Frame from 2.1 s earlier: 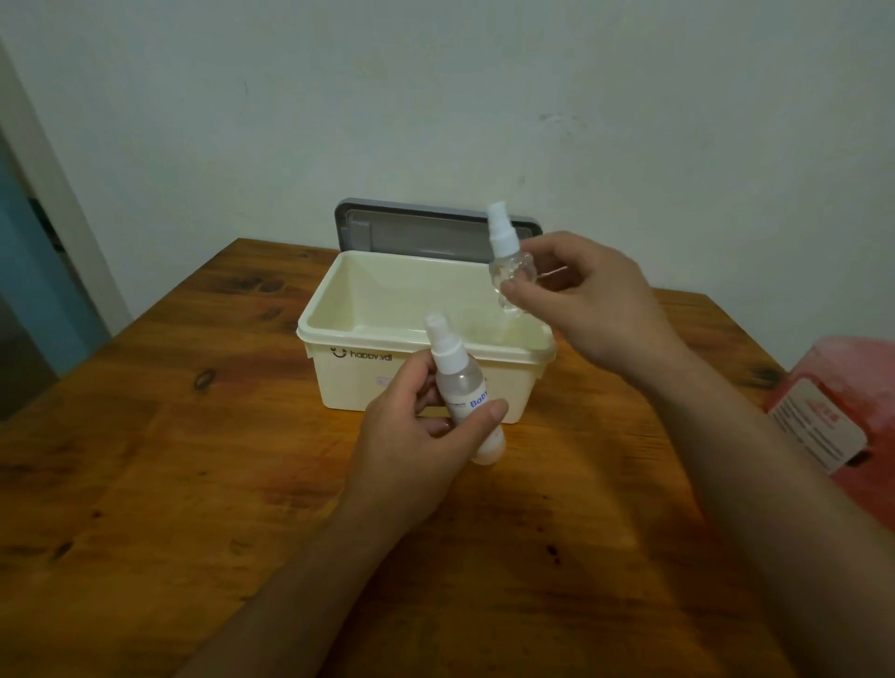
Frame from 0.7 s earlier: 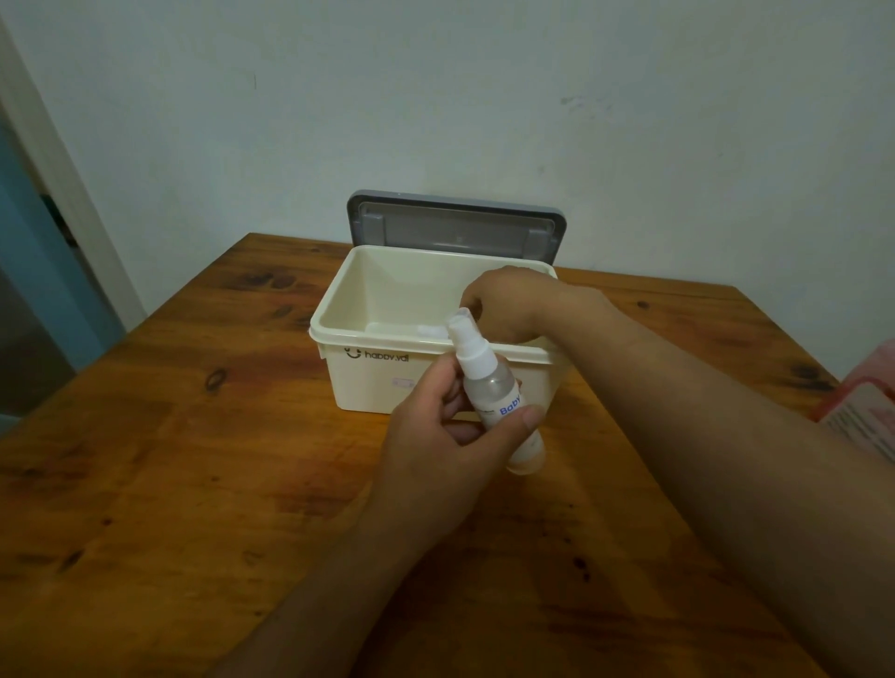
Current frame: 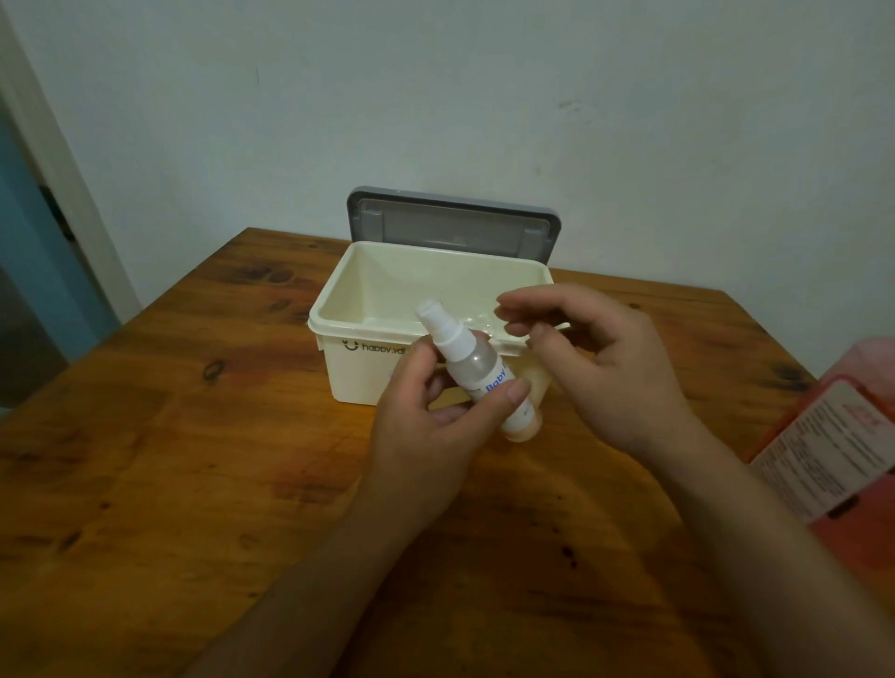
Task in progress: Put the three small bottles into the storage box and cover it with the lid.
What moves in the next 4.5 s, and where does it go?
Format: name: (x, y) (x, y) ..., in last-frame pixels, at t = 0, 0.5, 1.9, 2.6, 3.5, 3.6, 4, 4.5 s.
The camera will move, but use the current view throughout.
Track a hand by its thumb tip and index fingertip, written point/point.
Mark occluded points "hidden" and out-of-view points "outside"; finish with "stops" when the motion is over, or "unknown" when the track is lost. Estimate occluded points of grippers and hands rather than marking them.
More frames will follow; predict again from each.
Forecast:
small spray bottle with white and blue label: (480, 372) (455, 358) (453, 328) (455, 336) hidden hidden hidden hidden
left hand: (523, 389)/(492, 336) (496, 376)/(464, 321) (495, 370)/(496, 353) (498, 370)/(503, 352) (419, 290)/(444, 287) (388, 255)/(412, 261) (307, 180)/(324, 182) (350, 163)/(338, 169)
right hand: (537, 326)/(503, 296) (488, 399)/(475, 334) (465, 337)/(456, 322) (464, 338)/(451, 329) (526, 251)/(521, 232) (540, 252)/(535, 232) (583, 230)/(584, 206) (575, 193)/(583, 196)

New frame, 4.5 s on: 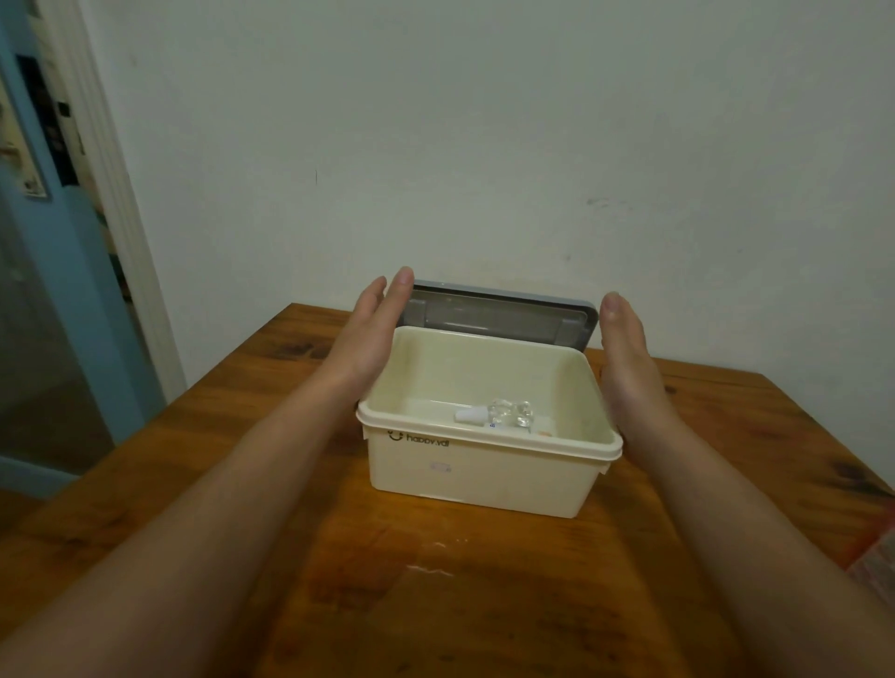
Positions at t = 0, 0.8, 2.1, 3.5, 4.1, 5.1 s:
gray plastic lid: (496, 323) (498, 320) (498, 372) (487, 381) stops
left hand: (405, 266)/(388, 266) (412, 268)/(407, 289) (393, 370)/(397, 343) (401, 363)/(396, 346) (384, 362)/(418, 370) (400, 385)/(378, 342)
right hand: (615, 294)/(619, 292) (604, 302)/(569, 326) (622, 397)/(601, 368) (579, 384)/(588, 384) (594, 392)/(559, 393) (578, 415)/(613, 374)

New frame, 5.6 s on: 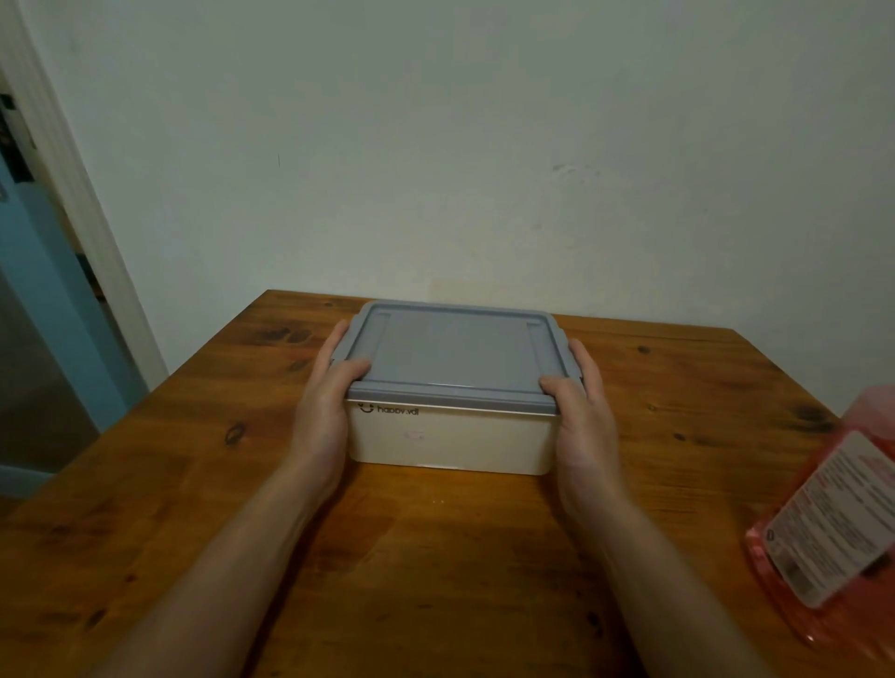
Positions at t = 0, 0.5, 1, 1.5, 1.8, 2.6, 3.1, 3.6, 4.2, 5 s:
gray plastic lid: (456, 351) (458, 350) (458, 348) (464, 316) (465, 299) (467, 278) stops
cream plastic storage box: (452, 418) (457, 418) (457, 414) (461, 373) (463, 349) (465, 321) stops
left hand: (371, 356)/(356, 313) (352, 359)/(376, 358) (357, 359)/(383, 364) (376, 321)/(400, 332) (386, 303)/(409, 313) (399, 280)/(420, 292) (400, 277)/(422, 289) (397, 271)/(423, 287) (384, 284)/(414, 300) (485, 367)/(496, 362)
right hand: (543, 375)/(569, 333) (550, 375)/(570, 347) (544, 371)/(540, 365) (544, 342)/(530, 336) (536, 319)/(525, 317) (530, 296)/(521, 298) (528, 293)/(519, 297) (537, 274)/(522, 300) (562, 306)/(541, 316) (601, 377)/(570, 374)

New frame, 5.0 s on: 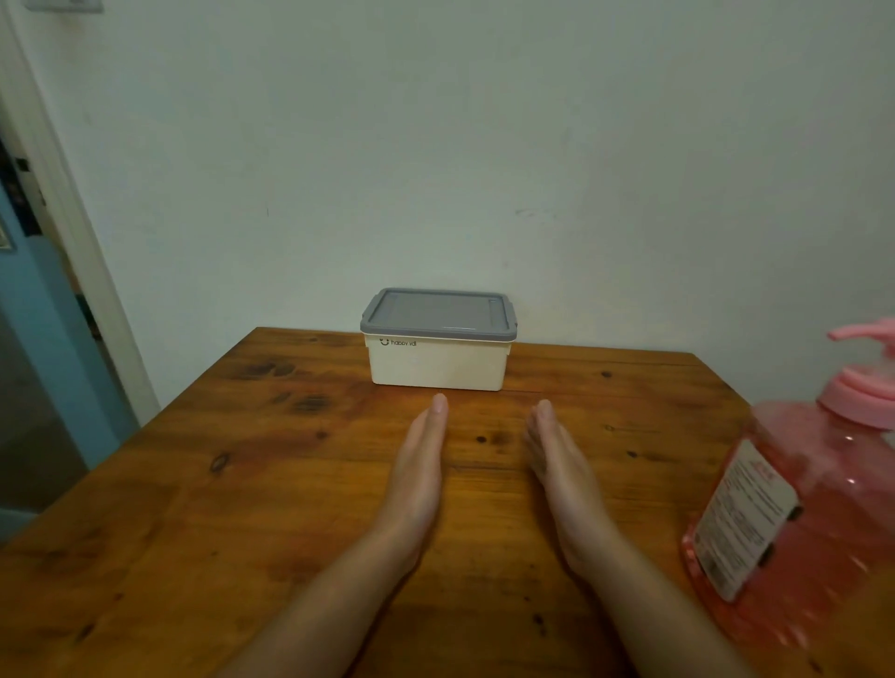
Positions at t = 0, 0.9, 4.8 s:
large pink pump bottle: (804, 503) (804, 503) (551, 331)
left hand: (440, 394)/(455, 390) (725, 465)/(695, 432) (494, 346)/(513, 336)
right hand: (543, 400)/(526, 399) outside/(766, 466) (586, 319)/(548, 323)

